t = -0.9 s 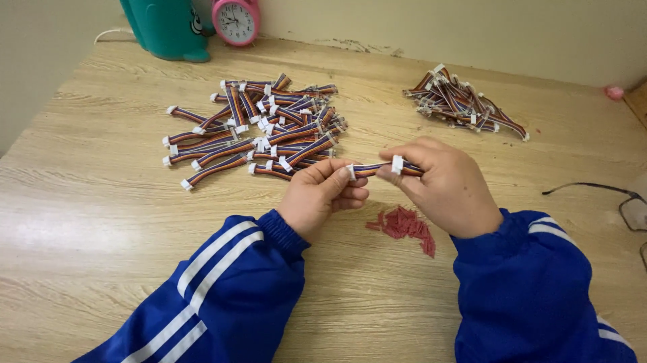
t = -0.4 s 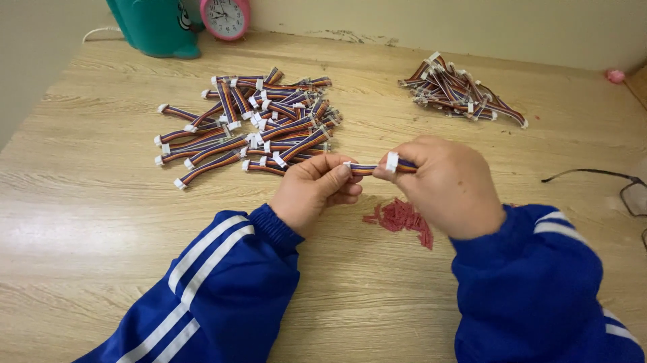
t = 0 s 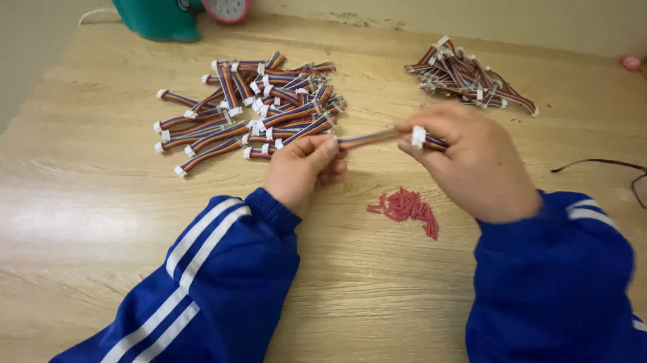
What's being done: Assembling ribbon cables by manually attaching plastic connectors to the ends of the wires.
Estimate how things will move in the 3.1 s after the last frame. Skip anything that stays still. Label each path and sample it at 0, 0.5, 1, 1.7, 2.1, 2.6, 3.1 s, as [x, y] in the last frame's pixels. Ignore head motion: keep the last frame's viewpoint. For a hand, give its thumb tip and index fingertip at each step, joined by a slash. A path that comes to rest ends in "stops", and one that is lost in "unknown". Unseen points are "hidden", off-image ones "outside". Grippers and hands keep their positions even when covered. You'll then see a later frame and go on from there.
multicolored ribbon cable with white connector: [370, 138] [368, 139] [370, 141] [374, 144] [372, 146] [367, 154] [376, 161]
multicolored ribbon cable with white connector: [433, 142] [381, 196] [382, 196] [400, 177] [406, 160] [411, 156] [381, 174]
left hand: [334, 142]/[339, 141] [334, 143]/[336, 141] [337, 145]/[339, 142] [338, 146]/[341, 144] [341, 147]/[343, 143] [346, 153]/[346, 147] [357, 164]/[351, 143]
right hand: [401, 144]/[398, 125] [376, 211]/[382, 204] [379, 208]/[380, 202] [386, 186]/[382, 186] [383, 167]/[377, 170] [380, 163]/[375, 151] [381, 188]/[367, 121]

